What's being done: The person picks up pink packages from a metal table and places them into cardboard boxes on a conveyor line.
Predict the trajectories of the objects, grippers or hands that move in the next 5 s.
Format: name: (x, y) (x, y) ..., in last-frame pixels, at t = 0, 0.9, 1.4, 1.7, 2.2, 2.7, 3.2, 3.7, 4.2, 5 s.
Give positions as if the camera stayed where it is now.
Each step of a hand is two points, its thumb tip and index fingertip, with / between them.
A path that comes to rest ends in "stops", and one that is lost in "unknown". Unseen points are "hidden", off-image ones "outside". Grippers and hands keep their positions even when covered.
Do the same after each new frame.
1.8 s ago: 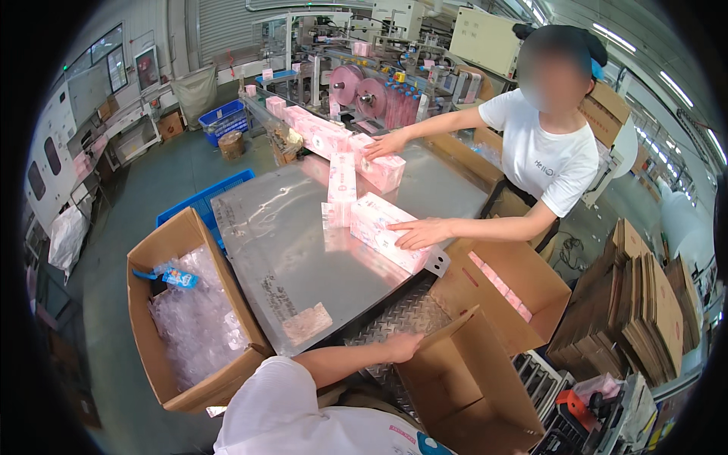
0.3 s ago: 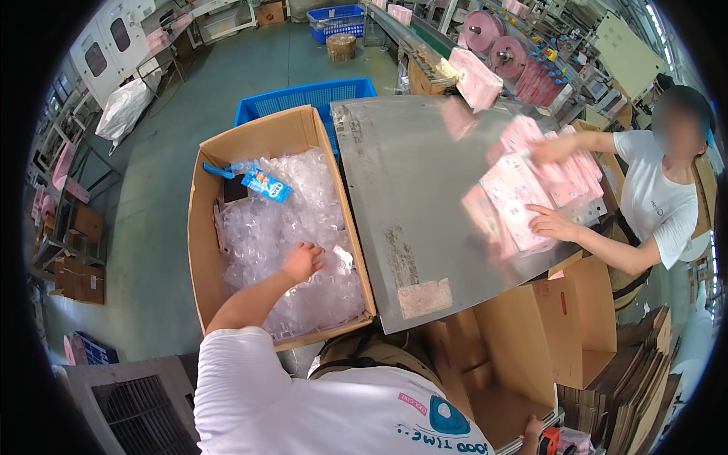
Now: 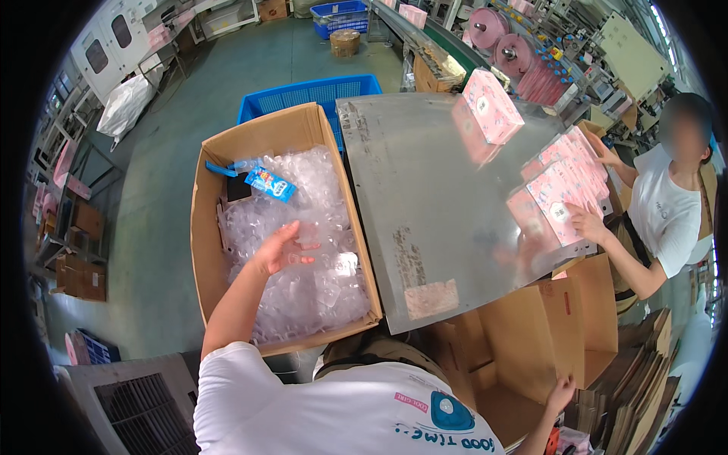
open brown cardboard box: (500, 364) (515, 326) stops
clear plastic hook: (300, 245) (419, 243) (505, 351) (471, 383) hidden hidden hidden hidden hidden hidden
pink tissue package: (491, 106) (491, 106) (491, 106) (491, 106) (491, 106) (564, 134) (559, 137) (545, 155) (475, 157) (475, 157)
pink tissue package: hidden (486, 68) (486, 68) (486, 68) (486, 68) (510, 110) (521, 141) (501, 175) (420, 168) (427, 176)
pink tissue package: hidden (450, 30) (450, 30) (450, 30) (450, 30) (450, 30) (450, 30) (467, 162) (360, 173) (366, 193)
pink tissue package: hidden hidden hidden hidden hidden (479, 31) (479, 31) (479, 31) (504, 107) (499, 184)
pink tissue package: hidden hidden hidden hidden hidden hidden (481, 27) (481, 27) (481, 27) (495, 95)
left hand: (299, 223)/(312, 227) (403, 242)/(422, 252) (324, 222)/(362, 229) (238, 241)/(242, 252) (255, 201)/(254, 200) (510, 122)/(503, 108) (538, 152)/(538, 137) (493, 181)/(491, 160) (408, 188)/(396, 166) (386, 165)/(378, 162)
right hand: (561, 379)/(569, 374) (438, 243)/(436, 246) (509, 351)/(510, 352) (462, 391)/(465, 388) (484, 351)/(484, 349) (517, 187)/(534, 166) (545, 201)/(569, 189) (515, 193)/(538, 175) (510, 120)/(527, 103) (504, 117)/(522, 102)

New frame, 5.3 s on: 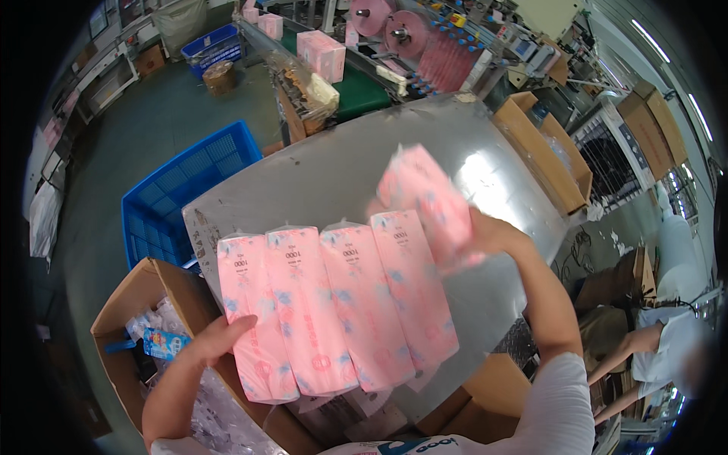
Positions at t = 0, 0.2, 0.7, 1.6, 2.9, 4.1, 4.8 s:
pink tissue package: (366, 307) (398, 308) (581, 407) (484, 421) hidden hidden hidden
pink tissue package: (311, 312) (332, 303) (506, 364) (450, 403) hidden hidden hidden
pink tissue package: (256, 318) (271, 303) (419, 315) (443, 385) hidden hidden hidden
pink tissue package: (414, 290) (437, 287) (593, 404) (483, 430) hidden hidden hidden
pink tissue package: (428, 205) (488, 289) (628, 405) (507, 441) hidden hidden hidden
pink tissue package: hidden hidden hidden (455, 190) (450, 230) (371, 280) (371, 280)
pink tissue package: hidden hidden hidden (461, 143) (354, 188) (327, 291) (326, 297)
pink tissue package: hidden hidden hidden hidden (371, 87) (254, 278) (264, 291)
pink tissue package: hidden hidden hidden hidden (307, 26) (398, 136) (433, 281)
left hand: (254, 318)/(259, 312) (269, 295)/(276, 293) (417, 384)/(421, 345) (438, 416)/(462, 395) (376, 254)/(365, 242) (323, 350)/(296, 340) (256, 310)/(251, 288)
right hand: (461, 246)/(463, 211) (471, 278)/(462, 278) (575, 430)/(575, 409) (475, 416)/(489, 413) (449, 259)/(469, 212) (409, 162)/(427, 124) (418, 166)/(431, 126)

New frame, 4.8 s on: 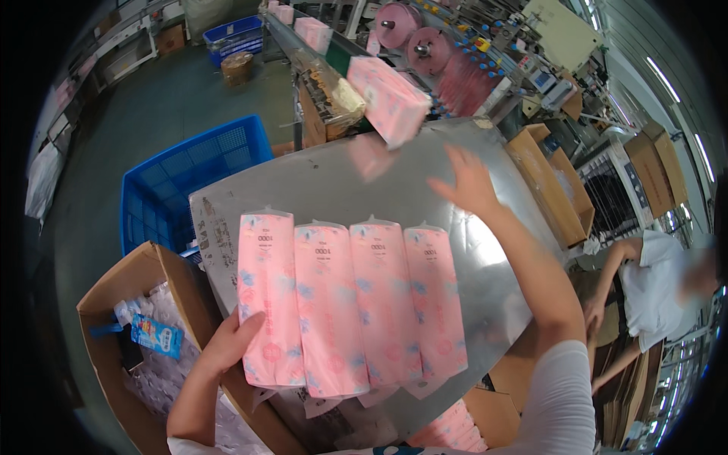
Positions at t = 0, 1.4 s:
pink tissue package: (384, 301) outside
pink tissue package: (330, 309) (463, 441)
pink tissue package: (270, 298) (501, 442)
pink tissue package: (436, 301) outside
pink tissue package: (388, 100) outside
left hand: (257, 316)/(252, 293) (435, 440)/(442, 429)
right hand: (433, 187)/(448, 150) outside

